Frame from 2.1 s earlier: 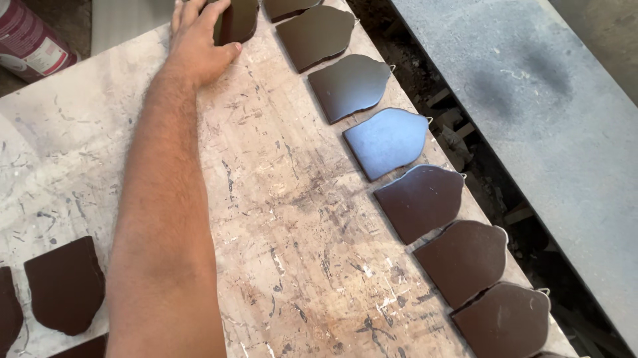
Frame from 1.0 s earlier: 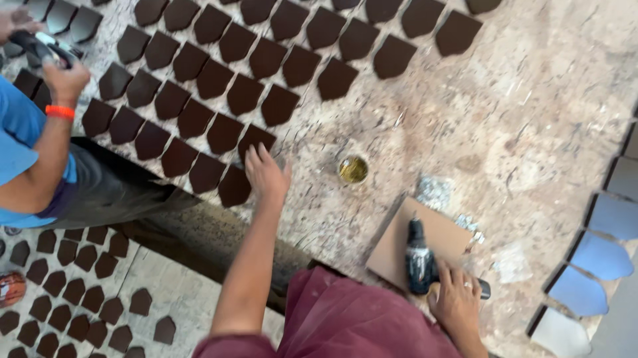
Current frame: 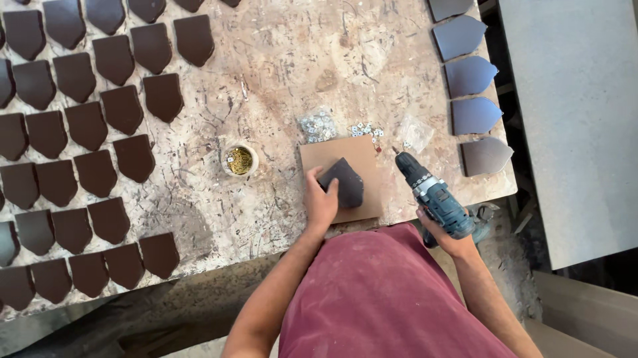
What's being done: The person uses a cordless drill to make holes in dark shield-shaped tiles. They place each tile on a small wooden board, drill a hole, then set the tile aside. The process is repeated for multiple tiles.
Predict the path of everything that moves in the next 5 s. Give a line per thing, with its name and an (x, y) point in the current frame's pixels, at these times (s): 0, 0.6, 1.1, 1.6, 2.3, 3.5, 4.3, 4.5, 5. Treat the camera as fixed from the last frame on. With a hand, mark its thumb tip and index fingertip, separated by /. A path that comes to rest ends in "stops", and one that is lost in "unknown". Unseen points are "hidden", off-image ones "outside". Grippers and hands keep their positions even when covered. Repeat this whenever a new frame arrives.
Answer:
blue cordless drill: (436, 199) (453, 208) (434, 204) (393, 211) (388, 217) (405, 237) (440, 233) (442, 230) (438, 226)
small brass screw: hidden hidden hidden hidden hidden (329, 214) (377, 188) stops
left hand: (335, 178)/(317, 165) (352, 131)/(349, 129) (343, 188)/(336, 182) (238, 167)/(235, 166) (268, 179)/(267, 176) (325, 216)/(324, 209) (336, 200)/(337, 177) (338, 203)/(336, 194) (338, 212)/(335, 203)
right hand: (419, 214)/(421, 200) (440, 220)/(444, 208) (422, 220)/(425, 209) (383, 231)/(383, 220) (376, 238)/(375, 227) (397, 256)/(396, 244) (423, 248)/(425, 239) (424, 245)/(426, 237) (422, 242)/(424, 236)

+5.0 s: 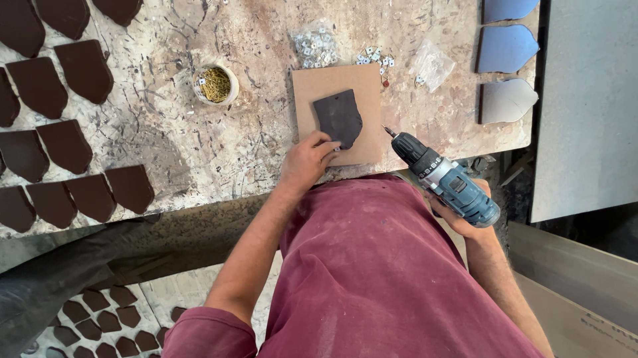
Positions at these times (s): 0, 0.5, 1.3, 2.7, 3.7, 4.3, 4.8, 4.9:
dark shield-shaped tile: (338, 118) (338, 118) (338, 118) (338, 118) (344, 109) (346, 128) (313, 121) (330, 128)
blue cordless drill: (449, 182) (447, 180) (446, 174) (391, 170) (387, 163) (422, 159) (350, 146) (364, 154)
small metal hanger: (337, 148) (346, 150) (342, 144) (343, 148) (356, 138) (349, 155) hidden hidden
left hand: (337, 155)/(336, 144) (340, 153)/(339, 147) (343, 147)/(338, 142) (345, 156)/(341, 147) (342, 150)/(343, 131) (346, 167)/(360, 121) (298, 106)/(309, 102) (333, 114)/(327, 103)
right hand: (428, 198)/(433, 192) (429, 195)/(433, 188) (428, 190)/(431, 180) (397, 185)/(399, 172) (417, 163)/(400, 150) (436, 179)/(429, 153) (366, 150)/(364, 115) (375, 133)/(380, 97)

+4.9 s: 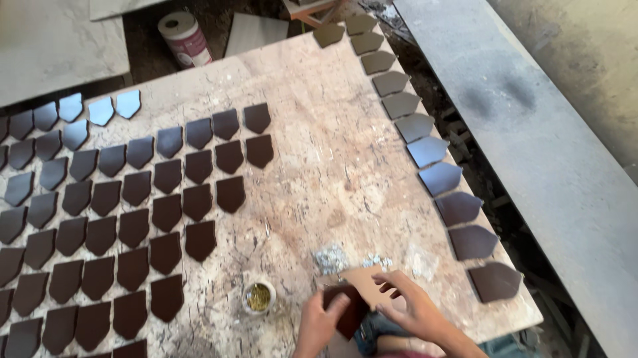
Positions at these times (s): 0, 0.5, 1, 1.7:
dark shield-shaped tile: (346, 309) (350, 238) (334, 119) (330, 58)
left hand: (343, 298)/(339, 289) (353, 230)/(347, 226) (326, 163)/(305, 149) (317, 170)/(303, 154)
right hand: (377, 309)/(373, 280) (363, 233)/(369, 219) (347, 121)/(335, 111) (332, 68)/(327, 57)

